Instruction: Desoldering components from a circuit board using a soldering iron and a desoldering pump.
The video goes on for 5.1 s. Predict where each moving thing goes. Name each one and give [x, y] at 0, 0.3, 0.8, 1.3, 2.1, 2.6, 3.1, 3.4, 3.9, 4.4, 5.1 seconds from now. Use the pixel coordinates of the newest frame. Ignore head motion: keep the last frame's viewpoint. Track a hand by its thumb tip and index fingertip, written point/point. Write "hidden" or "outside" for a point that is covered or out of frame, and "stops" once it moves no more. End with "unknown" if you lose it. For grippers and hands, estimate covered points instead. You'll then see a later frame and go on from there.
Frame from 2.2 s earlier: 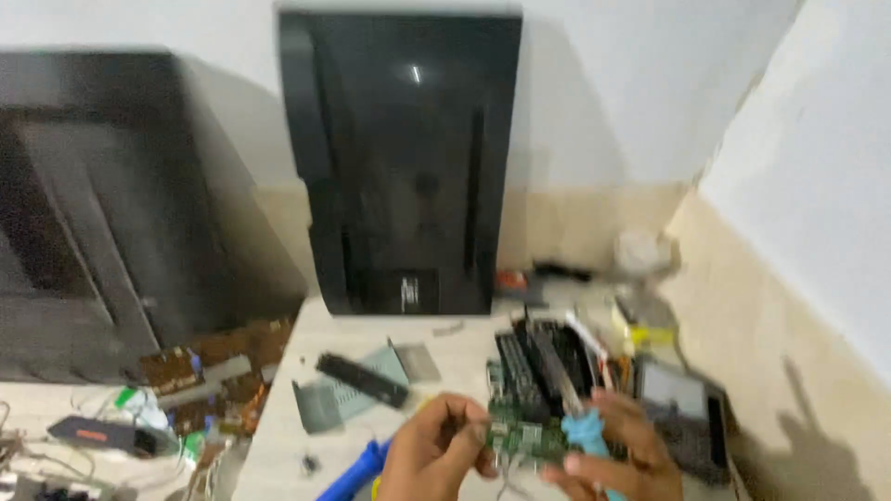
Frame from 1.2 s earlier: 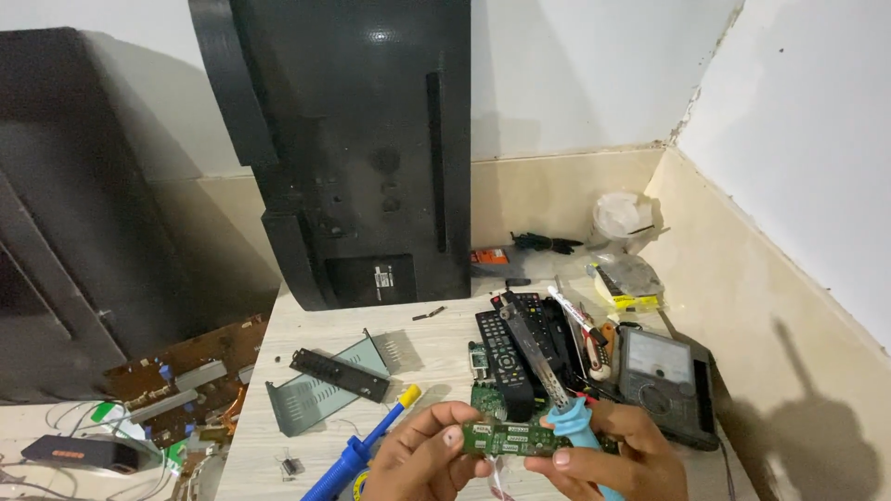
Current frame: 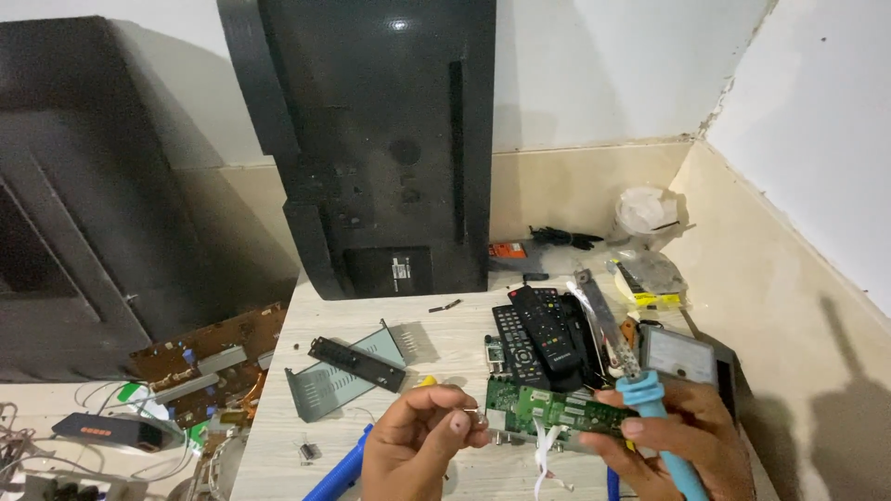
light blue soldering iron: [639, 388] [641, 389] [650, 387] [636, 397] [591, 409] [619, 388] [622, 395] [627, 387] [632, 384] [635, 380] [634, 375]
narrow green circuit board with ribbon cable: [574, 413] [578, 412] [585, 411] [567, 425] [538, 432] [545, 449] [549, 441] [545, 434] [545, 426] stops
left hand: [460, 420]/[457, 400] [465, 426]/[458, 401] [451, 418]/[443, 395] [445, 448]/[450, 436] [480, 447]/[473, 433] [483, 475]/[481, 480] [502, 485]/[486, 468] [487, 474]/[476, 464] [468, 435]/[464, 427] [460, 432]/[466, 435] [462, 431]/[471, 437]
right hand: [589, 448]/[636, 426] [592, 453]/[641, 426] [601, 453]/[647, 429] [587, 456]/[633, 440] [569, 457]/[586, 446] [581, 471]/[622, 430] [579, 469]/[629, 434] [577, 459]/[627, 425] [592, 439]/[636, 421] [596, 432]/[636, 413] [597, 429]/[637, 408]

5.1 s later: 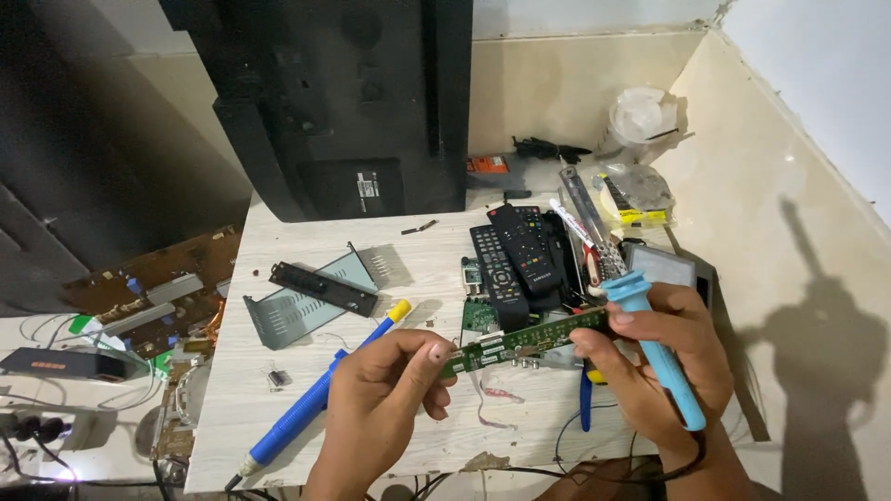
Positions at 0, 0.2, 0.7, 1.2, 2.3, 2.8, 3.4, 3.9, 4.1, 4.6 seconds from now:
light blue soldering iron: [625, 288] [626, 288] [639, 288] [638, 284] [564, 299] [438, 317] [192, 267] [215, 256] [216, 257] [233, 285]
narrow green circuit board with ribbon cable: [526, 342] [535, 340] [536, 343] [477, 322] [463, 385] stops
left hand: [440, 350]/[450, 356] [459, 366]/[457, 363] [465, 376]/[466, 373] [406, 335]/[406, 334] [444, 363]/[446, 358] [462, 363]/[471, 347] [218, 294]/[229, 291] [238, 278]/[233, 279] [237, 280]/[232, 283] [216, 286]/[218, 305]
right hand: [581, 343]/[627, 322] [584, 342]/[628, 322] [590, 345]/[635, 326] [589, 337]/[634, 320] [565, 345]/[570, 329] [524, 376]/[508, 330] [548, 350]/[543, 289] [549, 345]/[544, 282] [549, 346]/[544, 283] [716, 259]/[731, 220]

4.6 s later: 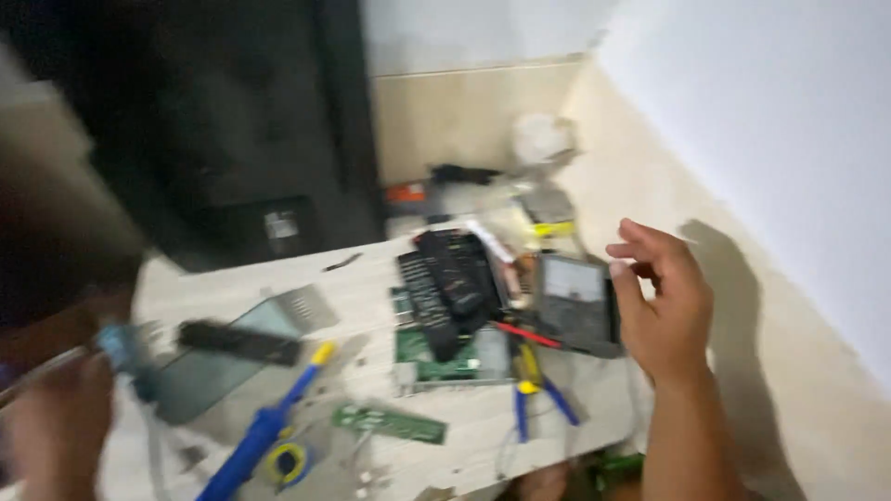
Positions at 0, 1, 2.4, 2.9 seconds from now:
red and black multimeter probes: [526, 334] [549, 324] outside outside
left hand: [120, 354]/[126, 374] [294, 401]/[291, 381] [237, 484]/[265, 481] [443, 483]/outside
right hand: [614, 266]/[620, 231] [574, 346]/[588, 325] outside outside/[543, 496]

